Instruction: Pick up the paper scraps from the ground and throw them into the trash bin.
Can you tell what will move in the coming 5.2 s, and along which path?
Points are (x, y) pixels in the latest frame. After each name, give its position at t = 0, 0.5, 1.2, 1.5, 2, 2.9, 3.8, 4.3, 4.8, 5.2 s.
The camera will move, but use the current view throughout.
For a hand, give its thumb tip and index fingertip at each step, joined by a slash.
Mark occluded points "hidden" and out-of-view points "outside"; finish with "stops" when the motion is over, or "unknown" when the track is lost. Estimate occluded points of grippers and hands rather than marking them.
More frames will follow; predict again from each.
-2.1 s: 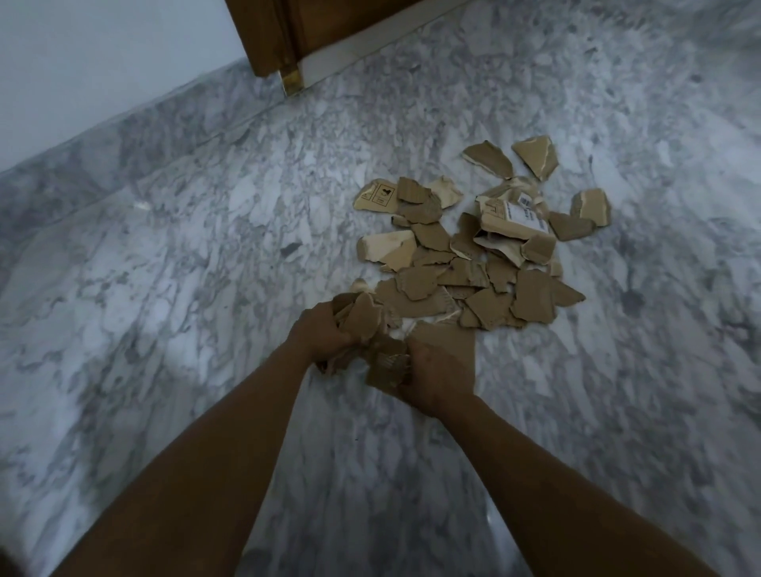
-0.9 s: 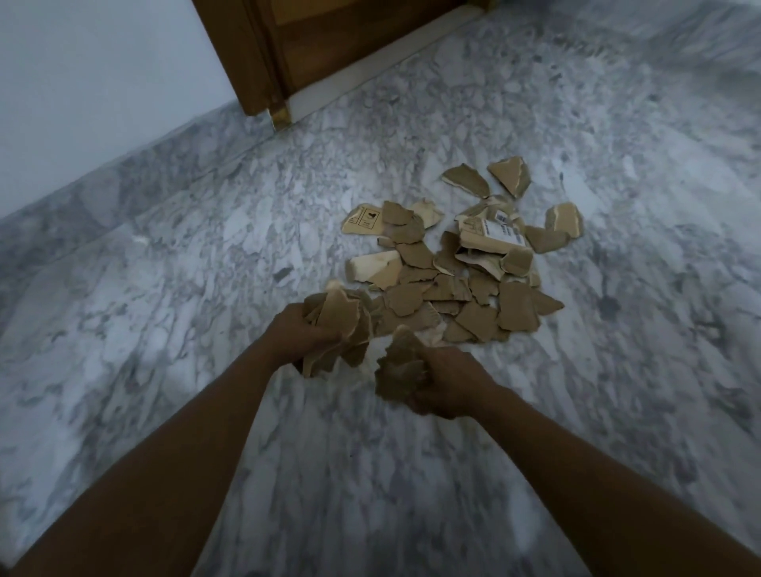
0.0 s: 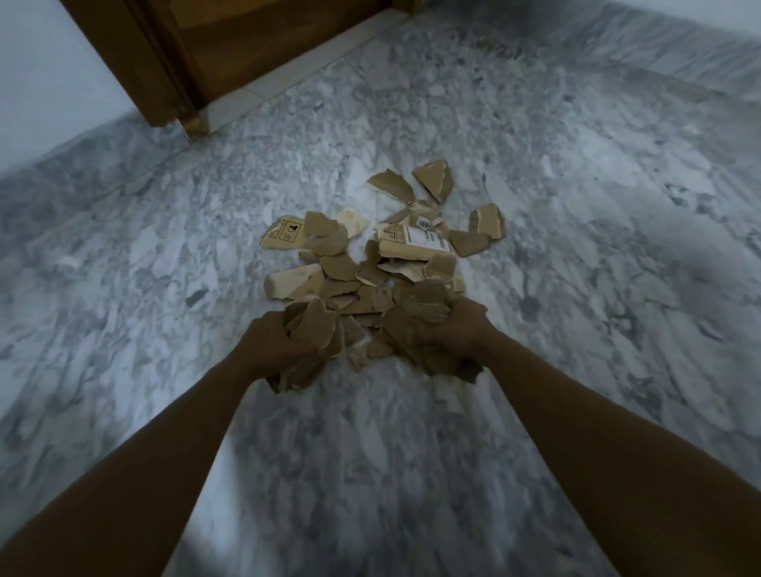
bunch of torn cardboard scraps: (309, 339) (307, 354) (502, 211) (722, 125) hidden hidden hidden hidden hidden hidden
bunch of torn cardboard scraps: (422, 327) (381, 336) (565, 224) outside hidden hidden hidden hidden hidden hidden
bunch of torn cardboard scraps: hidden hidden hidden hidden hidden hidden (440, 304) (464, 298) (456, 315) (393, 334)
left hand: (325, 342)/(317, 320) (320, 349)/(314, 345) (530, 189)/(518, 204) outside/(757, 134) unknown
right hand: (410, 337)/(423, 319) (367, 344)/(393, 324) (566, 201)/(545, 211) outside unknown

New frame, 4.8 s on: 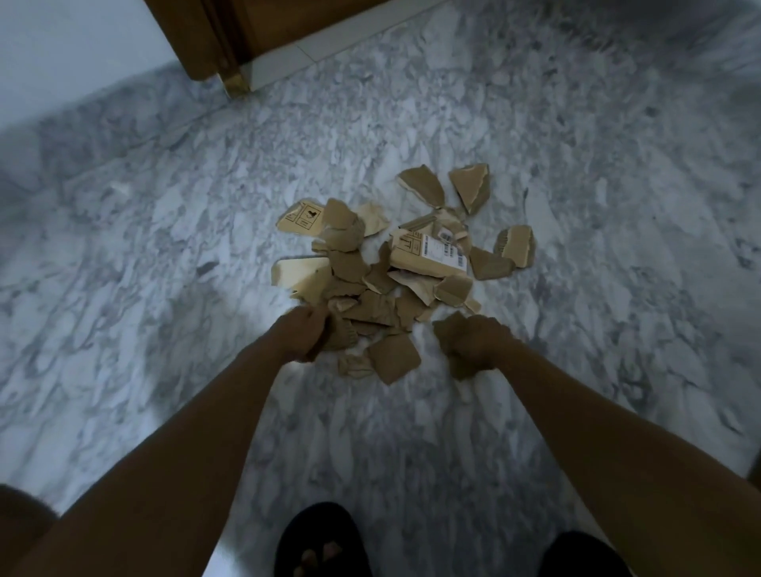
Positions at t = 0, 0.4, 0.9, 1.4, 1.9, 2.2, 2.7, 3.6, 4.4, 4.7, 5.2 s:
bunch of torn cardboard scraps: (331, 331) (318, 333) (329, 357) (336, 351) (340, 352) (343, 360) (343, 361) (337, 369) (341, 369) (358, 367) (365, 351)
bunch of torn cardboard scraps: (455, 343) (386, 349) (428, 353) (480, 291) (465, 301) (466, 305) (442, 331) (352, 312) (401, 333) (463, 298) (451, 300)
left hand: (323, 317)/(323, 334) (323, 338)/(311, 348) (343, 383)/(342, 372) (358, 365)/(357, 352) (361, 378)/(355, 359) (371, 370)/(371, 361) (327, 366)/(329, 356) (327, 372)/(334, 332) (331, 378)/(324, 368) (353, 361)/(340, 366) (364, 360)/(359, 331)
right hand: (447, 352)/(462, 336) (373, 350)/(405, 341) (419, 361)/(438, 350) (460, 278)/(474, 302) (460, 305)/(479, 299) (464, 293)/(470, 312) (441, 353)/(440, 342) (347, 336)/(362, 307) (387, 350)/(401, 326) (452, 311)/(464, 299) (439, 315)/(452, 292)

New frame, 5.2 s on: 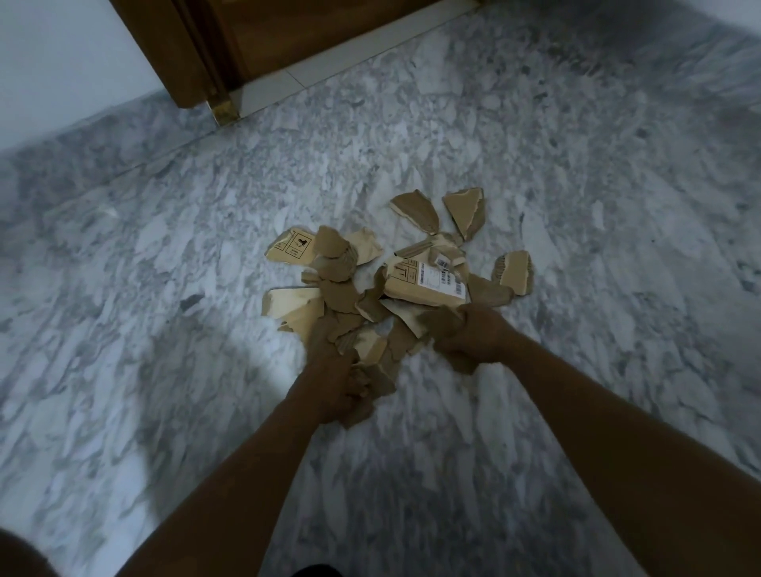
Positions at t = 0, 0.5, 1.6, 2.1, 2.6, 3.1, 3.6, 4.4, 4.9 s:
bunch of torn cardboard scraps: (359, 387) (360, 388) (422, 319) (427, 316) (424, 325) (416, 330) (445, 307) (458, 287) (452, 256)
bunch of torn cardboard scraps: (449, 333) (399, 296) (536, 353) (556, 352) (537, 317) (490, 298) (567, 305) (521, 286) (498, 291)
left hand: (359, 400)/(353, 367) (357, 393)/(355, 376) (433, 332)/(416, 302) (426, 324)/(427, 303) (439, 346)/(417, 329) (428, 340)/(408, 309) (462, 307)/(447, 293) (472, 299)/(442, 282) (466, 258)/(434, 254)
right hand: (437, 349)/(450, 324) (405, 316)/(411, 285) (523, 343)/(540, 345) (535, 346)/(558, 345) (512, 304)/(526, 307) (487, 318)/(507, 292) (552, 279)/(562, 295) (515, 289)/(533, 274) (484, 285)/(513, 280)

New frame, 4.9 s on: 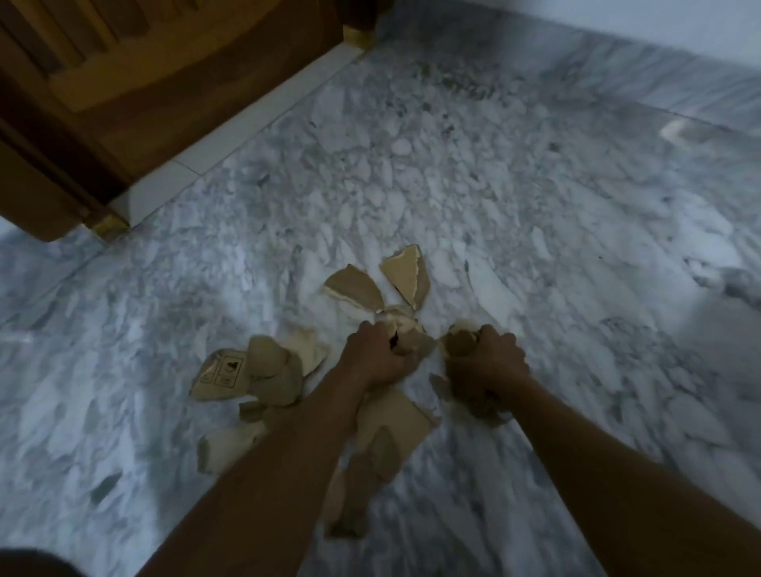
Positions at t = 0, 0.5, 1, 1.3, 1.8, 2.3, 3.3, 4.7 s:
bunch of torn cardboard scraps: (404, 343) (344, 339) (348, 310) (370, 279) (363, 281) (295, 294) (347, 328) (223, 341)
bunch of torn cardboard scraps: (465, 363) (454, 398) (464, 350) (421, 272) (435, 262) (390, 321) (412, 292) (328, 395)
left hand: (420, 351)/(386, 338) (342, 350)/(336, 334) (352, 323)/(341, 310) (373, 288)/(357, 283) (359, 294)/(339, 258) (297, 318)/(276, 309) (332, 342)/(322, 325) (223, 357)/(217, 353)
right hand: (449, 362)/(477, 343) (431, 386)/(452, 380) (439, 326)/(458, 326) (403, 250)/(431, 251) (420, 252)/(429, 257) (390, 339)/(393, 310) (396, 276)/(415, 271) (336, 413)/(336, 386)

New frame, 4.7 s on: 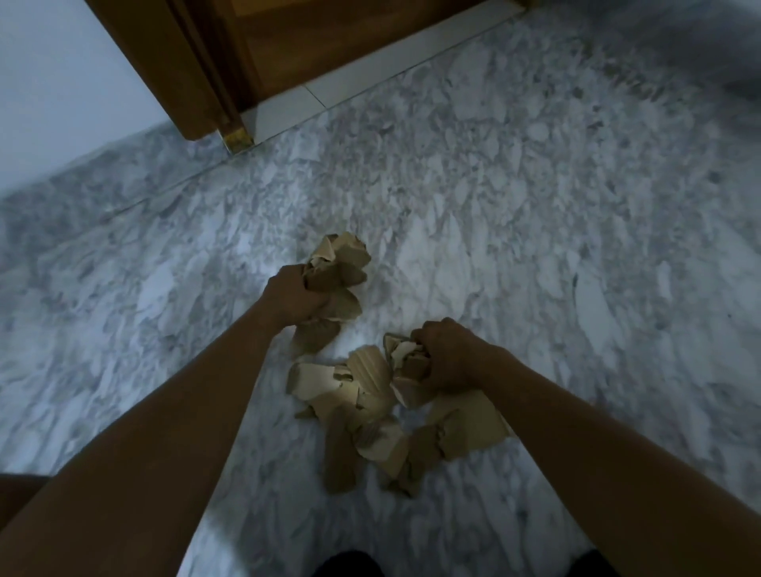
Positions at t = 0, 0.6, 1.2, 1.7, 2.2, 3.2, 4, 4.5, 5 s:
bunch of torn cardboard scraps: (333, 283) (398, 265) (372, 336) (378, 266) (661, 170) hidden hidden hidden hidden
bunch of torn cardboard scraps: (409, 363) (487, 302) (444, 361) (485, 309) (687, 278) hidden hidden hidden hidden
left hand: (331, 298)/(324, 292) (382, 285)/(381, 276) (357, 342)/(363, 317) (374, 279)/(375, 258) (638, 220)/(678, 218) unknown
right hand: (414, 382)/(418, 357) (479, 311)/(482, 281) (448, 381)/(450, 347) (483, 298)/(485, 286) (720, 249)/(684, 250) unknown

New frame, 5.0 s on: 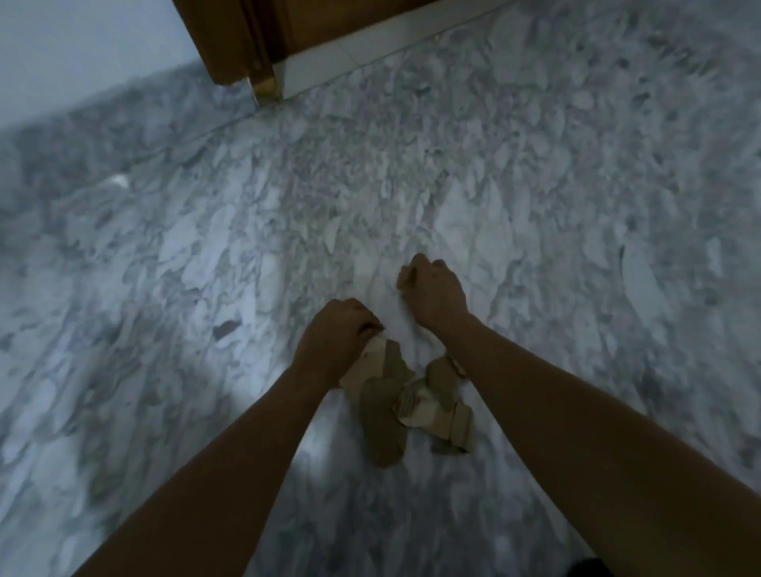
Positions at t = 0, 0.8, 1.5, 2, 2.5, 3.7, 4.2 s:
small bunch of torn cardboard scraps: (402, 399) (401, 394) (395, 379) (386, 376) (396, 390) (580, 303) hidden
left hand: (373, 326)/(376, 327) (379, 415)/(394, 354) (364, 399)/(354, 375) (353, 374)/(351, 336) (343, 414)/(330, 400) (623, 267)/(605, 277) unknown
right hand: (409, 281)/(417, 275) (476, 376)/(484, 350) (455, 371)/(474, 363) (444, 346)/(462, 333) (456, 411)/(463, 401) (628, 305)/(620, 295) unknown

